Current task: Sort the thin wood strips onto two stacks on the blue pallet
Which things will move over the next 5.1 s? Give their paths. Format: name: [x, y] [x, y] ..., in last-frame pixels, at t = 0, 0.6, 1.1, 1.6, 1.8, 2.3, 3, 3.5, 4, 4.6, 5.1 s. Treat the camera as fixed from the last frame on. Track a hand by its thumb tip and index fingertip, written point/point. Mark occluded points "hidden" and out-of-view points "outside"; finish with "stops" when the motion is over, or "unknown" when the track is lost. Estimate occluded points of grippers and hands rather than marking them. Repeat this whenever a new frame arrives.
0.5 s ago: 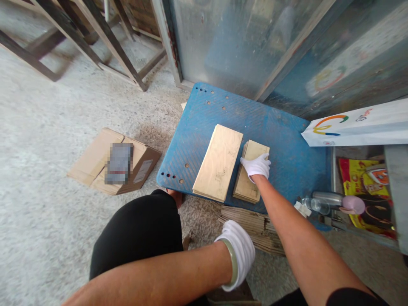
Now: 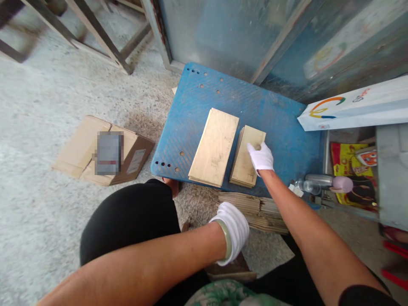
left hand: [229, 243]/[232, 235] [224, 225]/[223, 223] [228, 230]/[226, 222] [231, 223]/[225, 217] [235, 225]/[232, 217] [232, 224]/[233, 213] [233, 224]/[232, 213] [233, 225]/[230, 217] [229, 228]/[225, 220] [233, 233]/[232, 222] [234, 235]/[232, 226]
right hand: [248, 147]/[261, 144] [249, 228]/[251, 216] [246, 232]/[250, 215] [245, 231]/[248, 215] [245, 231]/[248, 214] [244, 230]/[247, 215] [243, 230]/[247, 215] [244, 229]/[247, 216] [246, 230]/[244, 230] [243, 237]/[242, 235] [242, 235]/[242, 234]

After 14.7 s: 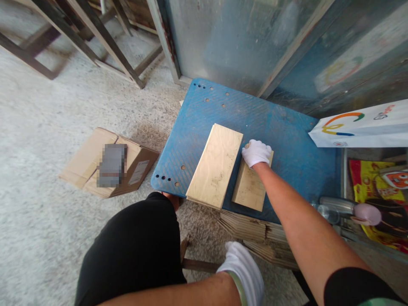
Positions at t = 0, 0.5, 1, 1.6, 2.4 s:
left hand: [257, 291]/[255, 267] [250, 304]/[249, 275] [236, 273]/[237, 266] [240, 249]/[230, 236] [237, 252]/[232, 241]
right hand: [243, 148]/[249, 148] [249, 146]/[263, 136] [255, 240]/[255, 227] [246, 255]/[250, 234] [244, 256]/[245, 245]

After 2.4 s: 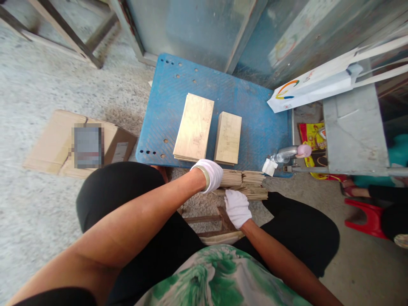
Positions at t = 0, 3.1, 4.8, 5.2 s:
thin wood strip: [228, 190] [228, 137] stops
left hand: [217, 182]/[213, 180] [223, 213]/[232, 194] [216, 174]/[214, 174] [218, 176]/[216, 177]
right hand: [227, 198]/[227, 193] [217, 135]/[244, 128] [230, 191]/[229, 182] [229, 193]/[229, 182]

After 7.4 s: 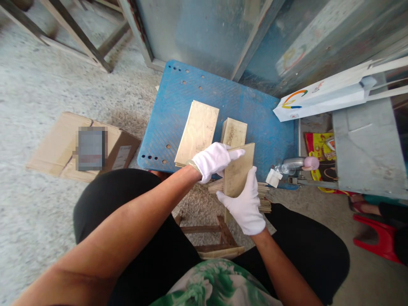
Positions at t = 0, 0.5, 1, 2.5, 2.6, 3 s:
thin wood strip: [238, 174] [238, 168] [233, 148] [230, 146] stops
left hand: [243, 152]/[237, 162] [244, 159]/[227, 156] unknown
right hand: [219, 193]/[255, 169] [227, 170]/[252, 155] [224, 146]/[251, 139] [237, 181]/[236, 179] [238, 193]/[237, 189] [233, 200]/[234, 190]

